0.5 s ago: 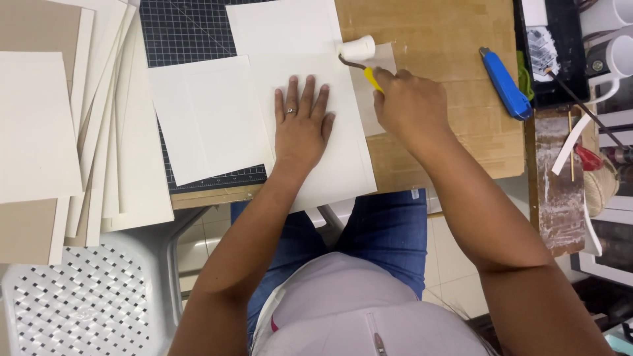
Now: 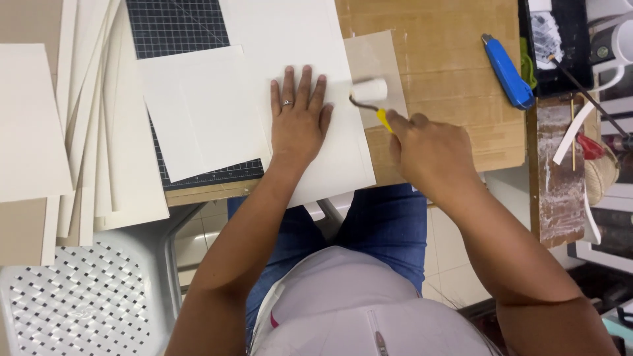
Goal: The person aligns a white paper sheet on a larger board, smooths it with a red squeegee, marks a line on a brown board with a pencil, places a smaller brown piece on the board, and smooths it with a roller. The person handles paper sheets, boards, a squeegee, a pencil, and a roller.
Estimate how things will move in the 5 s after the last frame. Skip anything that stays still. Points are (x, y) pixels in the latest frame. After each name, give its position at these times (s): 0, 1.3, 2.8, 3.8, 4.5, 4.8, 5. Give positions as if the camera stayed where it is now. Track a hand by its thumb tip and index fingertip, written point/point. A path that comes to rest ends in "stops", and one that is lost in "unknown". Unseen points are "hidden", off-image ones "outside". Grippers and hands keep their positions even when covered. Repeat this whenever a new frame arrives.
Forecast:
small paint roller with yellow handle: (374, 104) (385, 113) (414, 120) (399, 71) (372, 48) (369, 47) (365, 44)
right hand: (396, 136)/(392, 112) (407, 133)/(400, 113) (438, 138)/(432, 125) (418, 100)/(420, 88) (394, 79)/(389, 61) (391, 74)/(386, 54) (388, 73)/(381, 53)

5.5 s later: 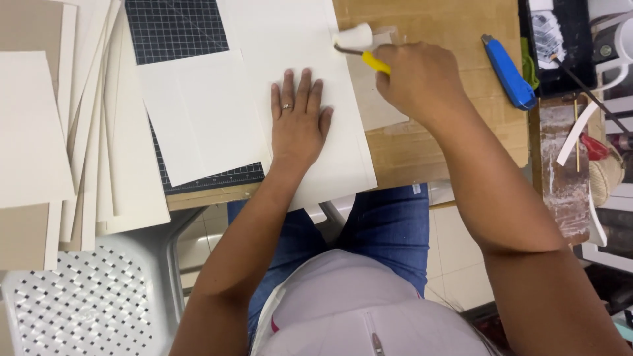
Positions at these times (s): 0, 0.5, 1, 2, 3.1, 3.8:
small paint roller with yellow handle: (361, 50) (369, 88) (381, 127) (387, 124) (404, 40) (585, 44)
left hand: (329, 107)/(318, 79) (330, 107)/(319, 79) (331, 107)/(318, 79) (330, 106)/(319, 79) (331, 108)/(319, 79) (295, 221)/(287, 206)
right hand: (382, 72)/(377, 54) (391, 115)/(392, 108) (406, 151)/(402, 139) (411, 147)/(406, 129) (418, 74)/(421, 61) (580, 65)/(595, 50)

